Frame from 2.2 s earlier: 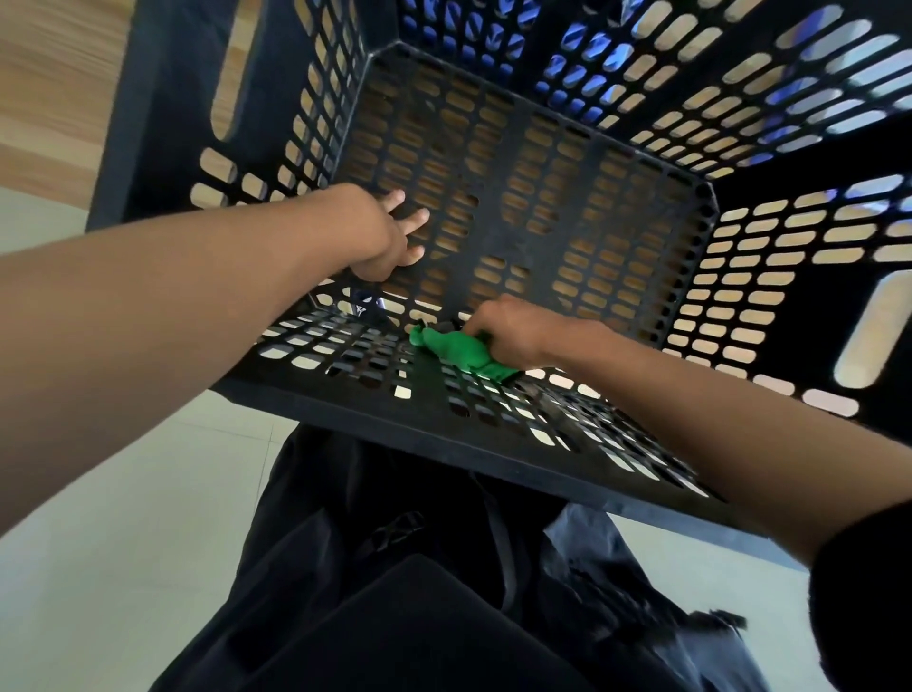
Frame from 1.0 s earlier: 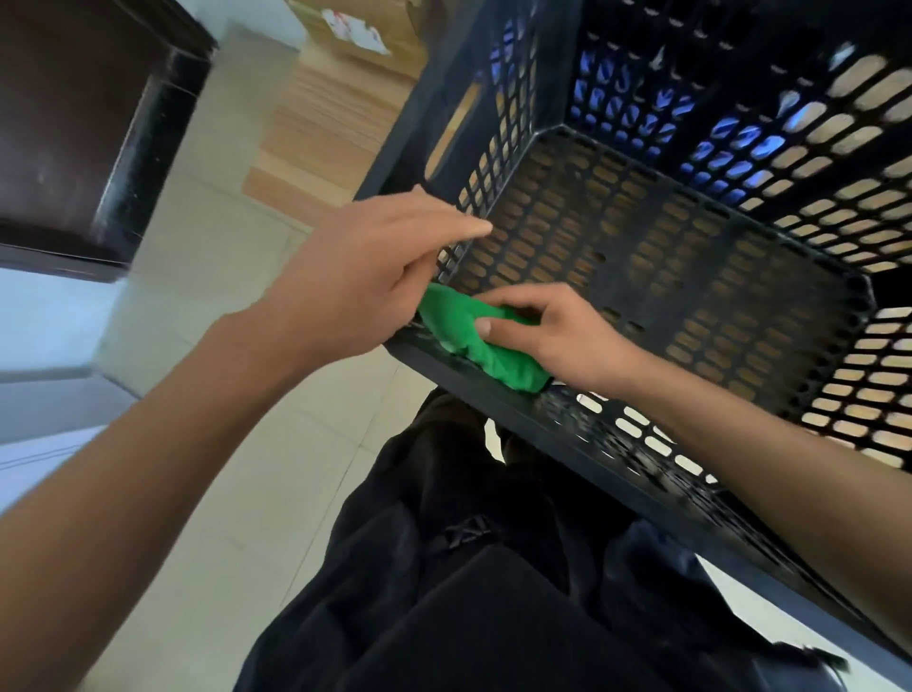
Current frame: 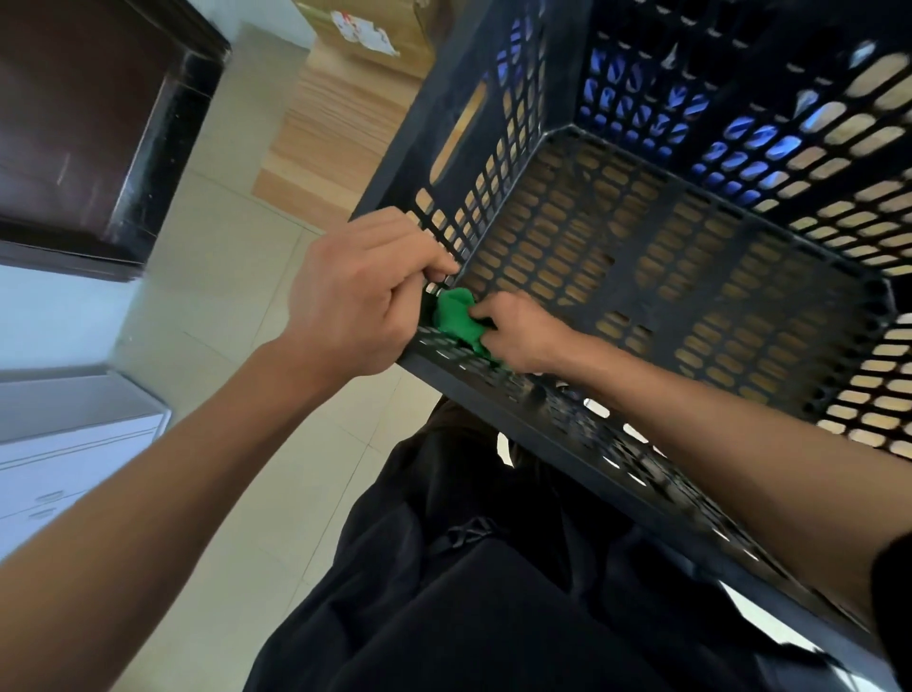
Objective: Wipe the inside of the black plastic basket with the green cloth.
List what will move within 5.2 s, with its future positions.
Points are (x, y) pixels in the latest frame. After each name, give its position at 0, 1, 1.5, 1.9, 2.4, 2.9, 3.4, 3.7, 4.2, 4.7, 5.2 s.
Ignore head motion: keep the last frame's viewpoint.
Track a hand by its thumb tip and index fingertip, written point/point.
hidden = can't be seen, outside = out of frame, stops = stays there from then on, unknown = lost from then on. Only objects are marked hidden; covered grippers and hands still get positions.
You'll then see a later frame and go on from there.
green cloth: (459, 317) (762, 133) (672, 6) outside (219, 70) (332, 165) (342, 181) stops
left hand: (406, 253)/(440, 267) (729, 109)/(732, 26) (583, 28)/outside outside (189, 88)/(163, 1) (299, 183)/(310, 144) (255, 157)/(277, 135) (203, 169)/(230, 157) (249, 247)/(294, 245) (482, 150)/(545, 129) (710, 110)/(807, 67)
right hand: (498, 335)/(476, 346) (768, 185)/(819, 72) outside outside (247, 48)/(244, 7) (353, 183)/(366, 154) (286, 174)/(302, 133) (164, 229)/(153, 167) (349, 432)/(391, 395) (562, 435)/(654, 428) (629, 419)/(722, 410)

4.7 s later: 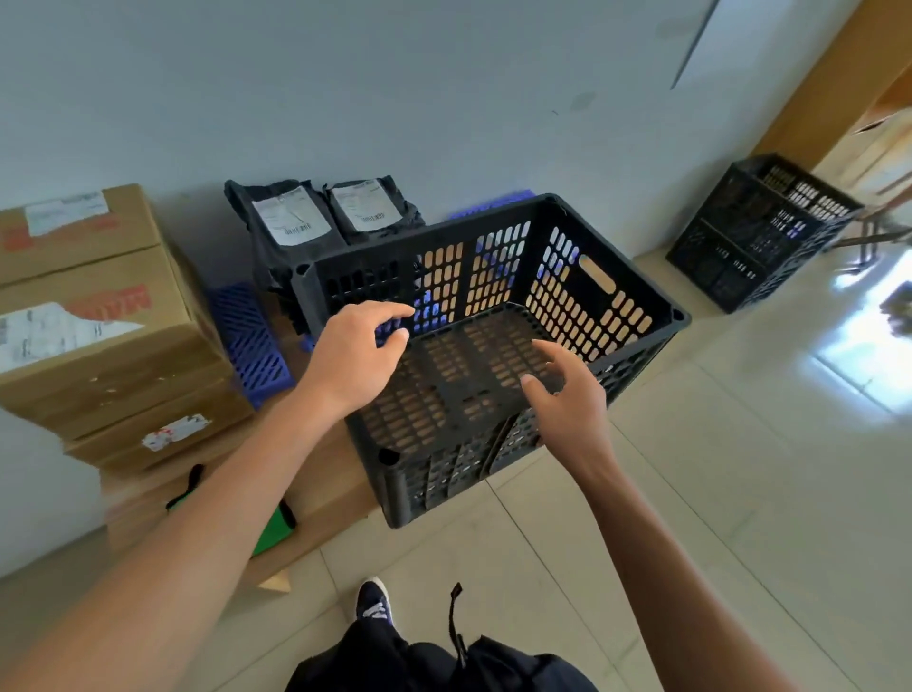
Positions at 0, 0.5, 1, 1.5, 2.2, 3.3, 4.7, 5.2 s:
black plastic basket: (477, 350) (477, 350) (475, 357) (496, 372) (740, 468) outside outside outside
left hand: (400, 328)/(410, 308) (432, 280)/(439, 257) (434, 263)/(442, 237) (472, 257)/(478, 243) (759, 340)/(737, 332) outside outside outside
right hand: (527, 374)/(536, 339) (530, 363)/(538, 329) (539, 375)/(597, 351) (596, 403)/(653, 379) outside outside outside outside

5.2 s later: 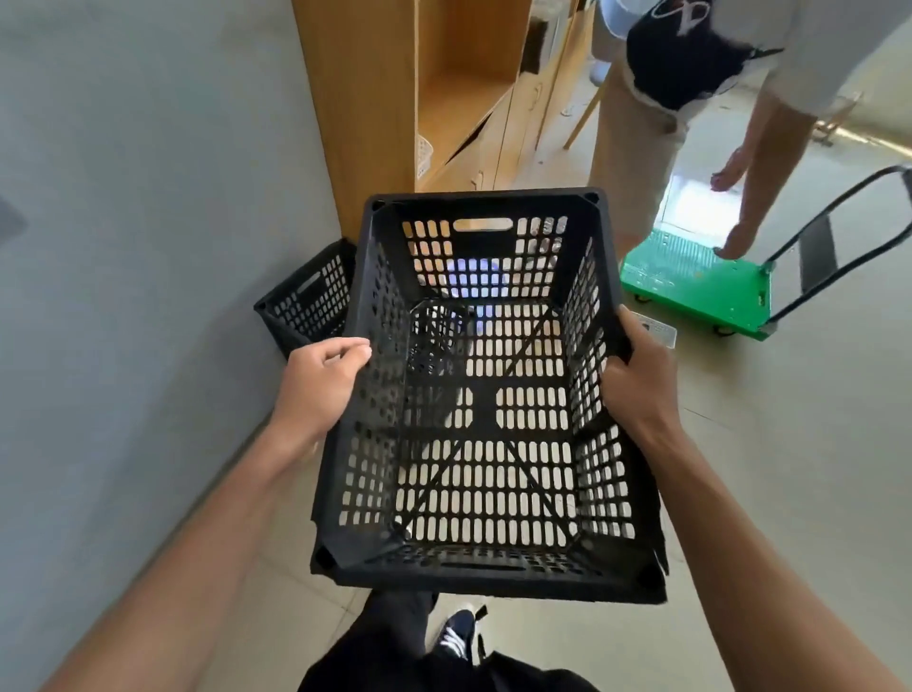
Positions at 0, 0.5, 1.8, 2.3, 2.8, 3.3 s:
black plastic basket: (487, 399) (404, 265) (365, 223) (363, 223) (367, 232) (376, 222)
left hand: (364, 346)/(374, 340) (302, 242)/(310, 237) (295, 238)/(298, 237) (294, 239)/(298, 240) (319, 255)/(300, 261) (355, 247)/(338, 249)
right hand: (616, 361)/(596, 314) (509, 228)/(491, 185) (413, 186)/(379, 175) (411, 187)/(379, 176) (408, 197)/(389, 177) (416, 190)/(396, 183)

